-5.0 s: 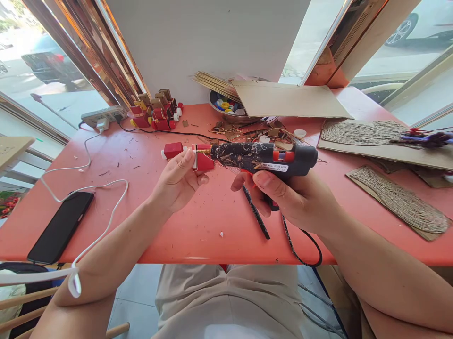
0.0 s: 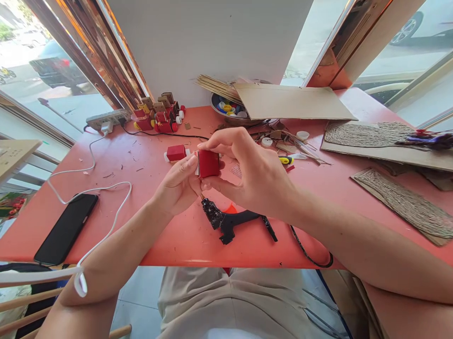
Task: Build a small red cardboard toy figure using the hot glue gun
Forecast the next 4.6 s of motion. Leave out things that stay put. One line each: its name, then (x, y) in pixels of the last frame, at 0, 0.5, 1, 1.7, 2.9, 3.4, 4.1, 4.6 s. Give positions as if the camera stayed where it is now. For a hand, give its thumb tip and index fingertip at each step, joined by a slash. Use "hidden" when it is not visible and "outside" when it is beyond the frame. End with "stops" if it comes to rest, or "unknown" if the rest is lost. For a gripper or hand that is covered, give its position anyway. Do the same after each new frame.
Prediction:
small red cardboard box: (209, 164) (209, 166) (210, 167) (210, 168) (209, 170) (206, 168) (202, 162) (196, 160)
left hand: (200, 150)/(202, 150) (205, 151)/(204, 157) (205, 153)/(205, 159) (205, 154)/(206, 160) (210, 153)/(205, 161) (210, 159)/(204, 160) (221, 171)/(186, 157) (214, 168)/(186, 156)
right hand: (206, 173)/(198, 154) (207, 174)/(199, 157) (209, 174)/(199, 160) (208, 176)/(199, 164) (202, 177)/(201, 185) (200, 184)/(203, 180) (224, 155)/(204, 167) (221, 159)/(200, 169)

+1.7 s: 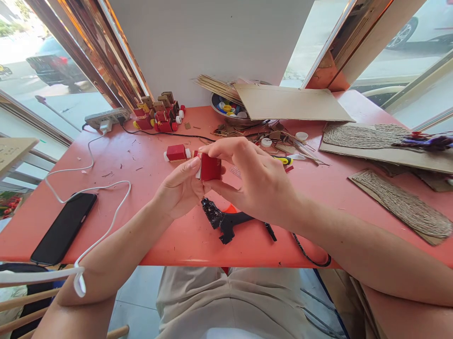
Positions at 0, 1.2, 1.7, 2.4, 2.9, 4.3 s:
small red cardboard box: (210, 168) (210, 169) (207, 167) (202, 162) (197, 160) (208, 164)
left hand: (206, 153)/(206, 160) (211, 153)/(206, 161) (211, 159)/(205, 159) (221, 171)/(186, 156) (214, 168)/(187, 156) (202, 149)/(206, 154)
right hand: (208, 175)/(200, 164) (202, 176)/(201, 184) (201, 183)/(203, 180) (225, 155)/(204, 167) (222, 159)/(201, 169) (199, 177)/(190, 152)

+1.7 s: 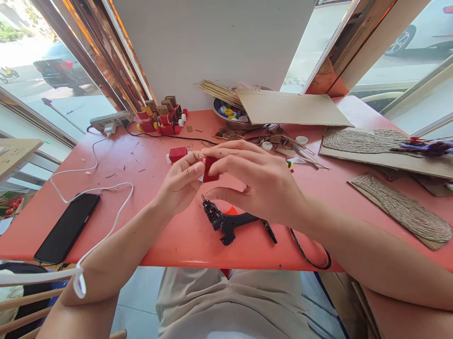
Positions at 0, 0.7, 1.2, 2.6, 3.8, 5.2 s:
small red cardboard box: (210, 169) (205, 164) (200, 162) (210, 166) (193, 148) (196, 151)
left hand: (214, 161)/(207, 162) (223, 173)/(189, 159) (216, 170)/(190, 158) (205, 152)/(208, 156) (186, 136)/(189, 144) (187, 137)/(192, 145)
right hand: (203, 185)/(206, 182) (227, 158)/(207, 169) (224, 161)/(203, 171) (202, 179)/(193, 155) (292, 69)/(293, 102) (261, 129)/(269, 121)

